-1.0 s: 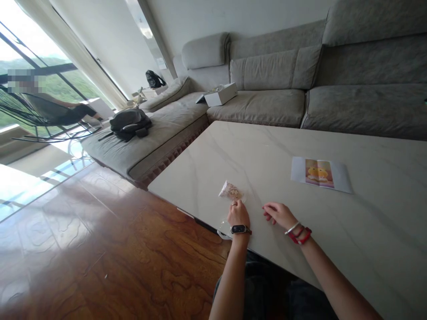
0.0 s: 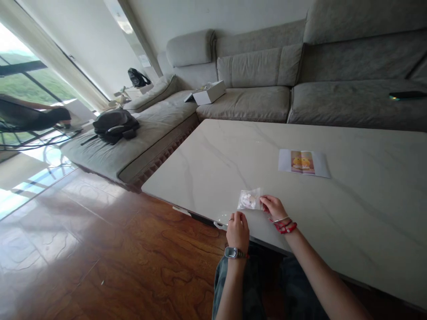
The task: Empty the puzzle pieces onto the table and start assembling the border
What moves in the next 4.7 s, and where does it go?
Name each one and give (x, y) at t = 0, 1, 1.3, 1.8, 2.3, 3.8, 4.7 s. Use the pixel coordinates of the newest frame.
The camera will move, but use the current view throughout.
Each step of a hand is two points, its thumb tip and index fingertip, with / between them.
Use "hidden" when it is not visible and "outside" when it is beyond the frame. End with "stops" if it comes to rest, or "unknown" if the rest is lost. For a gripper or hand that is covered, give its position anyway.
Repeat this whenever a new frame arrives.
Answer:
clear plastic bag: (250, 200) (318, 195) (323, 199) (337, 212) (347, 218) (311, 193) (323, 189)
bunch of jigsaw puzzle pieces: (249, 201) hidden hidden hidden hidden (290, 191) (312, 207)
left hand: (243, 217)/(245, 218) (309, 204)/(304, 206) (313, 210)/(312, 211) (315, 217)/(314, 224) (326, 224)/(321, 225) (297, 199)/(288, 175) (305, 192)/(302, 167)
right hand: (260, 198)/(259, 204) (310, 201)/(308, 207) (313, 207)/(310, 210) (320, 217)/(325, 225) (328, 220)/(338, 232) (308, 206)/(306, 194) (314, 210)/(312, 198)

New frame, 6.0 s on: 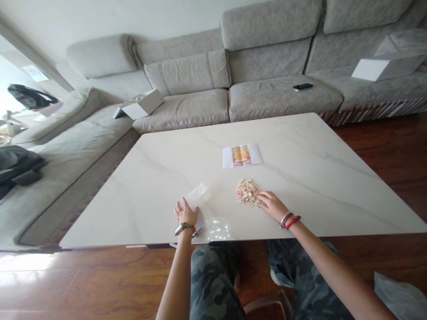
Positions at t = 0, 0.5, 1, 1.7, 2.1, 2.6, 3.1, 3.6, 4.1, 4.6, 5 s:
clear plastic bag: (195, 196) (172, 190) (163, 193) stops
left hand: (197, 207)/(184, 198) (176, 194)/(166, 194) (192, 184)/(185, 182) (218, 179)/(216, 175) (243, 200)/(241, 194) (236, 196)/(237, 194) (233, 193)/(233, 185) (243, 196)/(245, 195) (240, 190)/(242, 192) (240, 190)/(240, 194) (247, 192)/(248, 195)
right hand: (261, 204)/(255, 199) (262, 197)/(257, 191) (256, 185)/(252, 182) (259, 182)/(258, 184) (259, 193)/(255, 195) (252, 190)/(250, 189) (255, 188)/(252, 190) (250, 194)/(244, 192) (247, 194)/(245, 195) (252, 187)/(250, 188) (247, 193)/(245, 191)

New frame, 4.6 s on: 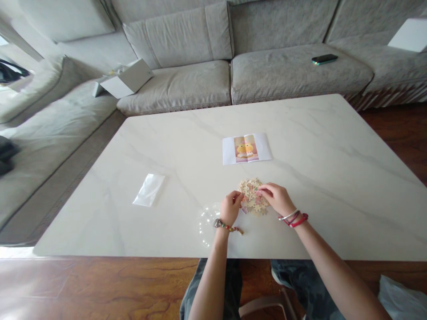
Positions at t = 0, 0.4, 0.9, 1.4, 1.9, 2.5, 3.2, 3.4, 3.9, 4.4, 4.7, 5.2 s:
left hand: (244, 196)/(244, 199) (254, 200)/(254, 203) (234, 197)/(237, 193) (238, 198)/(240, 191) (247, 201)/(248, 195) (248, 195)/(249, 198) (240, 193)/(241, 190) (239, 192)/(241, 184) (255, 210)/(253, 203) (251, 204)/(252, 205) (246, 211)/(254, 206) (256, 219)/(259, 221)
right hand: (260, 192)/(257, 193) (254, 202)/(251, 198) (265, 192)/(260, 189) (253, 206)/(249, 201) (255, 197)/(253, 199) (255, 197)/(249, 194) (262, 190)/(261, 191) (254, 199)/(253, 195) (261, 190)/(261, 195) (269, 207)/(265, 207) (274, 206)/(267, 205) (275, 206)/(266, 200)

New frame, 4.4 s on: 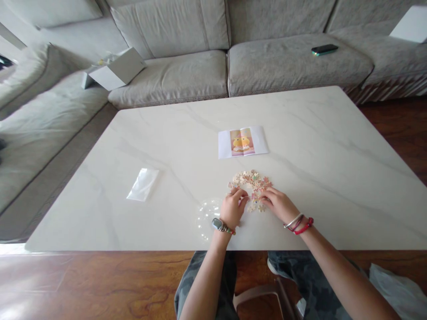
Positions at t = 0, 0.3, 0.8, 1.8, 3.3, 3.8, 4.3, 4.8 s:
left hand: (247, 198)/(248, 198) (242, 205)/(249, 200) (252, 213)/(254, 214) (233, 201)/(232, 206) (238, 183)/(238, 182) (232, 171)/(232, 170) (234, 173)/(235, 172) (224, 178)/(233, 175)
right hand: (264, 201)/(261, 201) (269, 199)/(263, 199) (270, 200)/(262, 193) (262, 201)/(261, 204) (247, 182)/(240, 180) (244, 182)/(239, 177) (246, 183)/(240, 180) (243, 170)/(242, 170)

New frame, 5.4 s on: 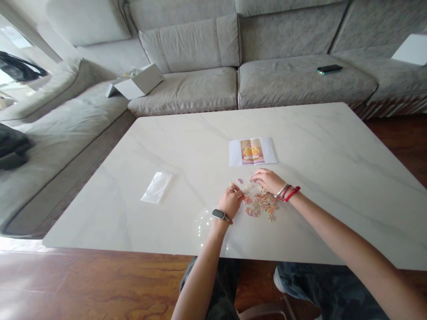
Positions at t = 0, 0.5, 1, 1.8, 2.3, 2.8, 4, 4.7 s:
left hand: (243, 197)/(245, 198) (242, 195)/(244, 194) (239, 196)/(239, 196) (240, 191)/(241, 190) (255, 193)/(258, 192) (264, 193)/(262, 191) (247, 194)/(248, 194) (255, 201)/(254, 198)
right hand: (256, 182)/(250, 181) (251, 188)/(251, 191) (262, 189)/(260, 187) (263, 189)/(260, 189) (274, 182)/(262, 177) (270, 186)/(268, 185) (273, 191)/(271, 192) (277, 198)/(276, 198)

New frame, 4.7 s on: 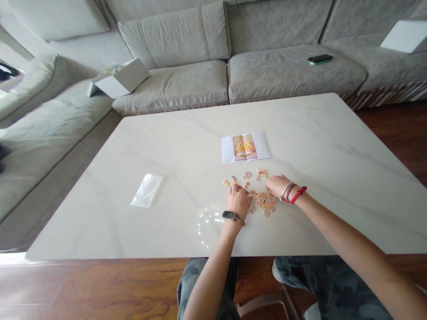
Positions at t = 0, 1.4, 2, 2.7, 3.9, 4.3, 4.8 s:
left hand: (250, 198)/(249, 195) (227, 206)/(231, 202) (230, 203)/(231, 196) (246, 200)/(250, 199) (252, 194)/(254, 196) (269, 205)/(267, 201) (263, 204)/(263, 197)
right hand: (272, 193)/(271, 193) (281, 190)/(272, 181) (267, 187)/(260, 186) (257, 200)/(249, 194) (268, 189)/(263, 191) (284, 186)/(276, 183) (277, 195)/(273, 193)

